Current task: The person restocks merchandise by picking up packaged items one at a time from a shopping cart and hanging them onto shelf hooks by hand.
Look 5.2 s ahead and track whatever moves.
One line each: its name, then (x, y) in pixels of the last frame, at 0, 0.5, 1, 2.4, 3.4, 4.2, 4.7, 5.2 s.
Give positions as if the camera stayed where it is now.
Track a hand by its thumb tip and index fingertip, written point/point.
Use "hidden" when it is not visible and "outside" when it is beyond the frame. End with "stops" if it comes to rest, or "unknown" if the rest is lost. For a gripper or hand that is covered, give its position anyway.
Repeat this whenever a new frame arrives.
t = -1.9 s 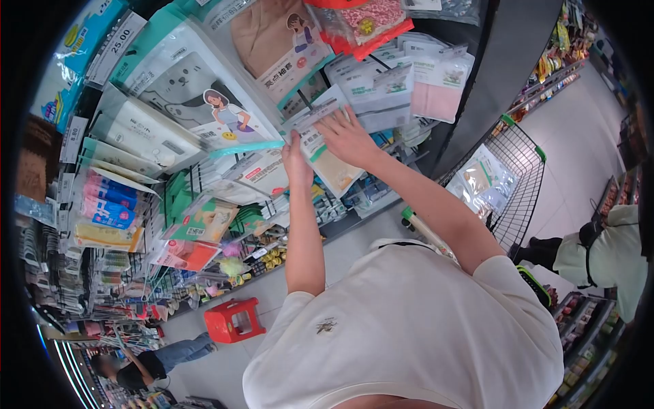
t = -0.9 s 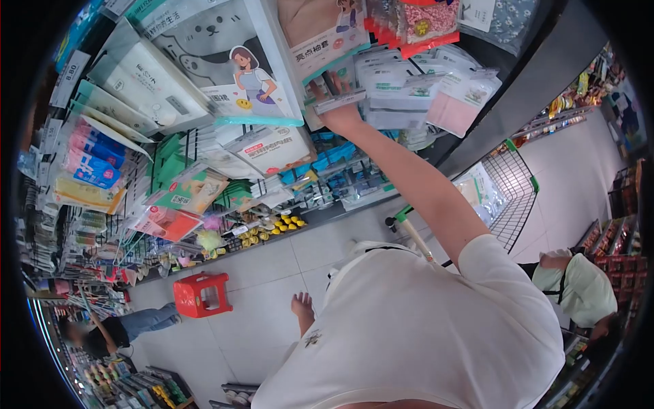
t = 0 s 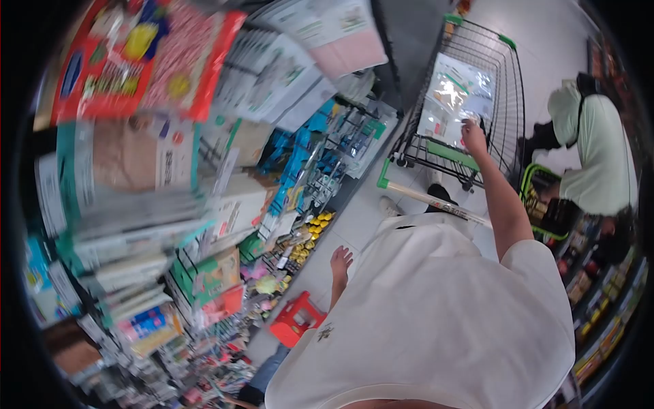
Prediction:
white and green packet of beige steamer cloth: (449, 89) (449, 89) (449, 89) (427, 112) (276, 173) (269, 175) stops
black wire shopping cart with green trim: (465, 115) (468, 121) (465, 95) (461, 103) stops
left hand: (340, 247)/(342, 245) (389, 158)/(383, 160) (397, 155)/(390, 157) (367, 142)/(389, 132) (248, 199)/(256, 188) (246, 202)/(252, 190) (247, 196)/(255, 185) (243, 197)/(249, 185)
right hand: (464, 127)/(463, 121) (476, 157)/(475, 157) (459, 112)/(457, 121) (478, 154)/(477, 148) (283, 193)/(255, 178) (261, 193)/(235, 178) (257, 188)/(233, 174) (258, 185)/(234, 173)

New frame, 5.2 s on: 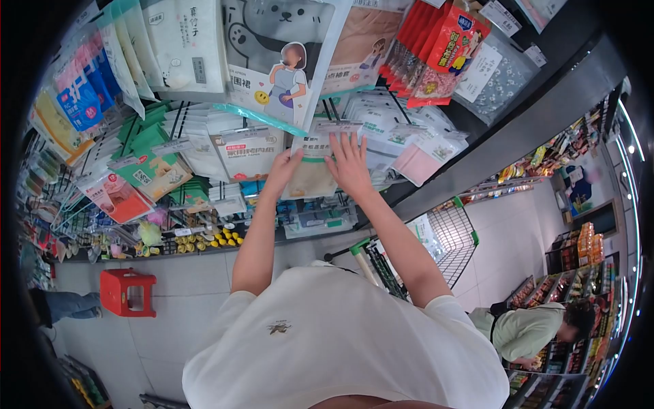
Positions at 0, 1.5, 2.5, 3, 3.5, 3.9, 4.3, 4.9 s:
white and green packet of beige steamer cloth: (316, 161) (320, 163) (318, 144) (322, 121) stops
black wire shopping cart with green trim: (429, 241) (429, 241) (429, 241) (429, 241) (429, 241) (418, 261) (420, 263) (420, 253)
left hand: (301, 152)/(308, 152) (303, 157)/(310, 156) (279, 176)/(279, 170) (237, 252)/(237, 246) (292, 241)/(291, 238) (343, 242)/(339, 241) (407, 231)/(404, 223) (406, 226)/(402, 225)
right hand: (327, 159)/(333, 135) (333, 161)/(340, 138) (320, 144)/(322, 124) (316, 131)/(321, 109) (366, 214)/(365, 204) (406, 291)/(408, 290) (402, 279)/(402, 280) (406, 254)/(403, 262)

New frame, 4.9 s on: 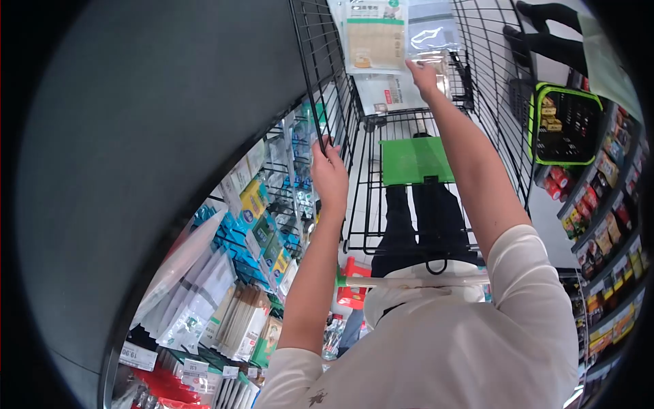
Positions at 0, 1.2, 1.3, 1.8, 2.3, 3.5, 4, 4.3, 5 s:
white and green packet of beige steamer cloth: (375, 33) (438, 169) (418, 234) (288, 325) (250, 335) (224, 327) (228, 327) (223, 320) (217, 320)
black wire shopping cart with green trim: (411, 92) (427, 108) (418, 100) (418, 100) (418, 100) (418, 100) (415, 101) (418, 104) (426, 121)
left hand: (330, 145)/(327, 137) (327, 196)/(302, 179) (313, 257)/(306, 219) (264, 341)/(261, 326) (239, 361)/(232, 351) (255, 343)/(250, 333) (229, 359)/(217, 350) (215, 349)/(203, 345) (306, 290)/(304, 276)
right hand: (403, 61)/(416, 63) (461, 209)/(459, 177) (452, 265)/(450, 240) (329, 334)/(323, 325) (277, 334)/(282, 327) (317, 298)/(306, 287) (414, 248)/(414, 232) stops

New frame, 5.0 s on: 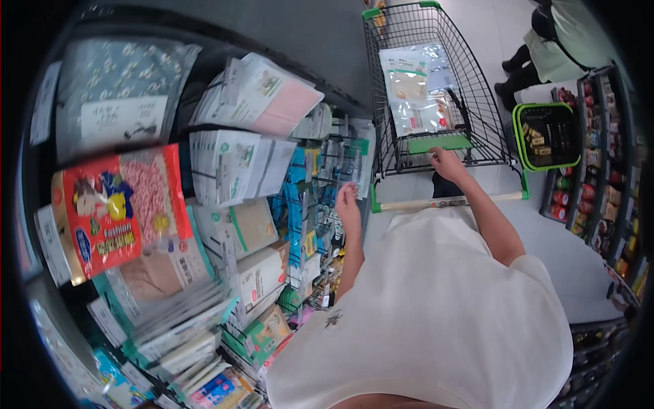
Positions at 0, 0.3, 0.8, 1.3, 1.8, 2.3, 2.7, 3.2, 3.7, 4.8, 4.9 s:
white and green packet of beige steamer cloth: (407, 81) (407, 81) (407, 81) (412, 76) (427, 82) (359, 174) (289, 227) (271, 234) (266, 229) (251, 223) (249, 220)
black wire shopping cart with green trim: (431, 106) (432, 104) (423, 100) (420, 98) (431, 101) (426, 107) stops
left hand: (348, 189)/(348, 182) (380, 158)/(375, 154) (380, 159)/(376, 153) (381, 159)/(376, 155) (383, 159)/(376, 153) (314, 191)/(318, 179) (258, 260)/(256, 249) (242, 269)/(239, 259) (237, 267)/(231, 259) (238, 250)/(231, 241) (233, 246)/(228, 238)
right hand: (433, 159)/(432, 152) (435, 147)/(434, 141) (423, 101)/(430, 105) (420, 89)/(426, 93) (447, 101)/(450, 103) (408, 175)/(416, 168) (324, 217)/(315, 204) (304, 226)/(294, 215) (309, 216)/(298, 204) (423, 160)/(419, 151) (421, 163)/(419, 154)

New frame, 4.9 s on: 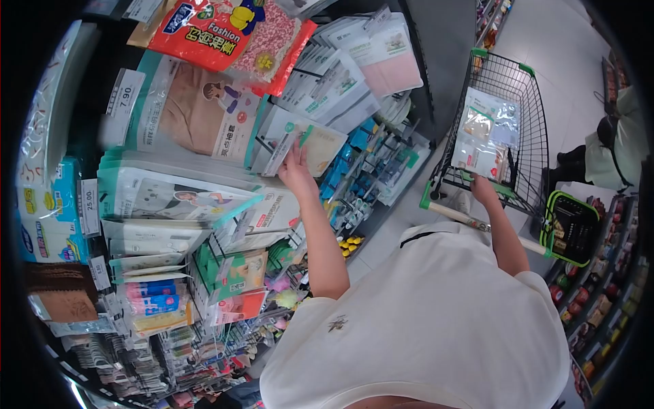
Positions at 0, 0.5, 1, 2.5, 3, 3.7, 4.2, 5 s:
white and green packet of beige steamer cloth: (307, 144) (288, 144) stops
white and green packet of beige steamer cloth: (474, 122) (474, 122) (474, 122) (482, 119) (503, 105) (388, 152) (325, 173) (321, 169)
black wire shopping cart with green trim: (490, 142) (493, 143) (497, 147) (492, 129) (500, 134) (489, 131) stops
left hand: (286, 150)/(283, 143) (298, 152)/(288, 147) (418, 183)/(415, 176) (452, 161)/(449, 153) (455, 149)/(443, 141) (356, 146)/(360, 141) (280, 181)/(284, 173) (270, 177)/(274, 169)
right hand: (472, 184)/(472, 176) (473, 183)/(472, 178) (470, 185)/(470, 179) (487, 141)/(489, 145) (515, 126)/(515, 128) (437, 172)/(440, 170) (370, 170)/(374, 170) (364, 169)/(367, 170)

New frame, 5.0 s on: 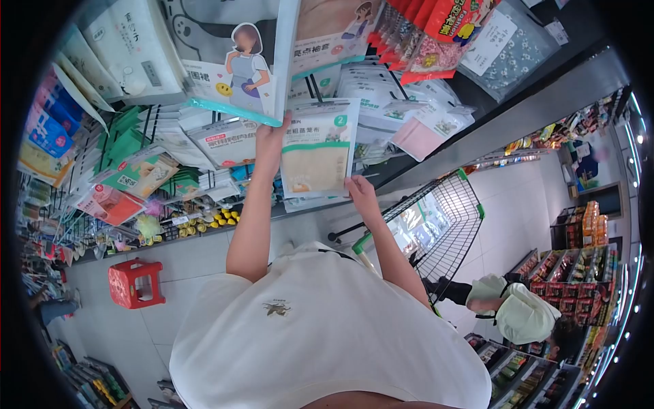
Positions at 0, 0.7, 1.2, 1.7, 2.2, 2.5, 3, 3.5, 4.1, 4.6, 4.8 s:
white and green packet of beige steamer cloth: (318, 148) (320, 139) (309, 121) (316, 114) (307, 114) stops
white and green packet of beige steamer cloth: (412, 213) (412, 213) (412, 213) (412, 213) (412, 213) (412, 213) (412, 213) (412, 213) (411, 210) (432, 224) (432, 234)
left hand: (287, 114)/(290, 110) (286, 113)/(286, 111) (288, 159)/(285, 150) (314, 113)/(309, 99) (342, 160)/(336, 147) (363, 228)/(363, 215) (385, 234)/(380, 225) stops
right hand: (347, 180)/(345, 183) (349, 187)/(350, 178) (404, 234)/(407, 228) (397, 254)/(396, 256) (397, 254)/(395, 257) (395, 253)/(395, 255) (399, 250)/(397, 252) (406, 235)/(406, 242) (410, 222)/(409, 230) (425, 230)/(424, 234) (427, 242)/(426, 244)

